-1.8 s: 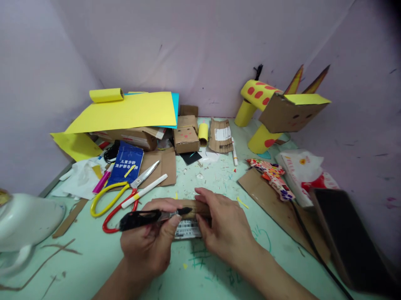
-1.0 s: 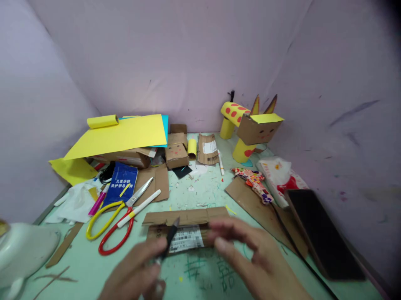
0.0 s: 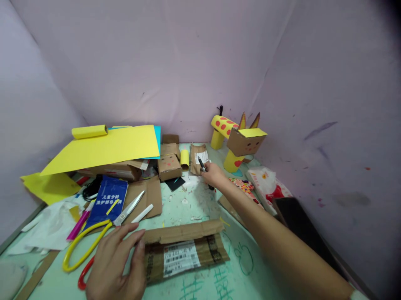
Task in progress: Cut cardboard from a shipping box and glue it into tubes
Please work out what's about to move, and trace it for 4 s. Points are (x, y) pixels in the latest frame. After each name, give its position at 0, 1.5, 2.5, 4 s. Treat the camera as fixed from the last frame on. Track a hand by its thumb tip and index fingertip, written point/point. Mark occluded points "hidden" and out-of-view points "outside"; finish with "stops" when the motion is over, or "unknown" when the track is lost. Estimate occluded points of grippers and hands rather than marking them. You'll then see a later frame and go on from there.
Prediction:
black pen: (204, 169) (204, 179) stops
creased cardboard sheet with shipping label: (183, 248) (193, 276) (194, 243) (194, 223)
left hand: (141, 242)/(145, 234) (156, 267)/(144, 253) (168, 222)/(163, 226) (172, 215)/(168, 210)
right hand: (199, 172)/(201, 169) (224, 273)/(239, 263) (211, 221)/(212, 212) (216, 235)/(211, 218)

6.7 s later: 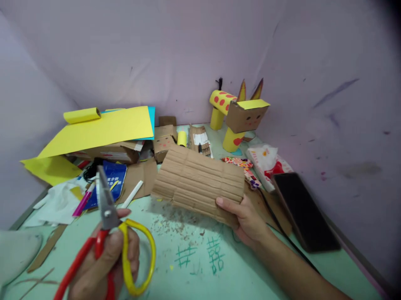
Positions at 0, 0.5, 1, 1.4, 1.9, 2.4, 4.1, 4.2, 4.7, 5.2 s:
creased cardboard sheet with shipping label: (199, 185) (222, 166) (232, 158) (232, 160) (234, 159) (231, 161) (216, 174) (217, 171) (229, 165) (236, 164)
scissors with red and yellow handles: (109, 229) (140, 231) (164, 232) (160, 228) (160, 226) (160, 226) (161, 229) (161, 229) (114, 207) (122, 214)
right hand: (217, 199)/(216, 178) (245, 184)/(243, 165) (250, 181)/(253, 161) (251, 181)/(253, 160) (255, 179)/(255, 159) (254, 179)/(255, 158) (232, 187)/(237, 168) (234, 187)/(237, 168) (241, 183)/(246, 165) (249, 180)/(256, 162)

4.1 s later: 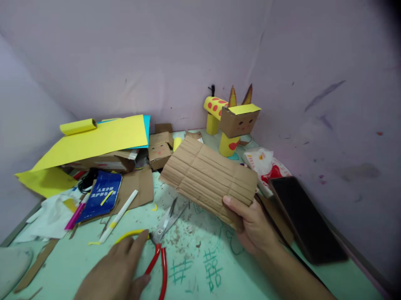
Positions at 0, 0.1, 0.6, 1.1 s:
creased cardboard sheet with shipping label: (210, 181) (211, 178) (222, 172) (229, 170)
scissors with red and yellow handles: (154, 242) (154, 242) (98, 222) (106, 230)
left hand: (137, 270)/(147, 232) (142, 271)/(151, 231) (98, 260)/(116, 218) (107, 241)/(130, 221)
right hand: (225, 195)/(231, 174) (227, 195)/(232, 174) (234, 191)/(240, 171) (241, 188)/(250, 167)

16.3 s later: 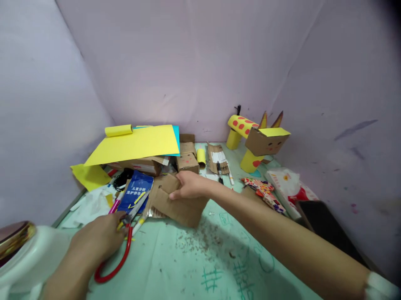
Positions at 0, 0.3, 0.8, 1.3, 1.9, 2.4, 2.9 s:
creased cardboard sheet with shipping label: (179, 202) (172, 204) (190, 222) (198, 231) (199, 242) (189, 234) (206, 235)
right hand: (172, 201)/(175, 193) (162, 203)/(164, 190) (185, 226)/(175, 196) (196, 215)/(193, 222) (216, 230)/(207, 230) (196, 245)/(195, 224) (214, 246)/(207, 254)

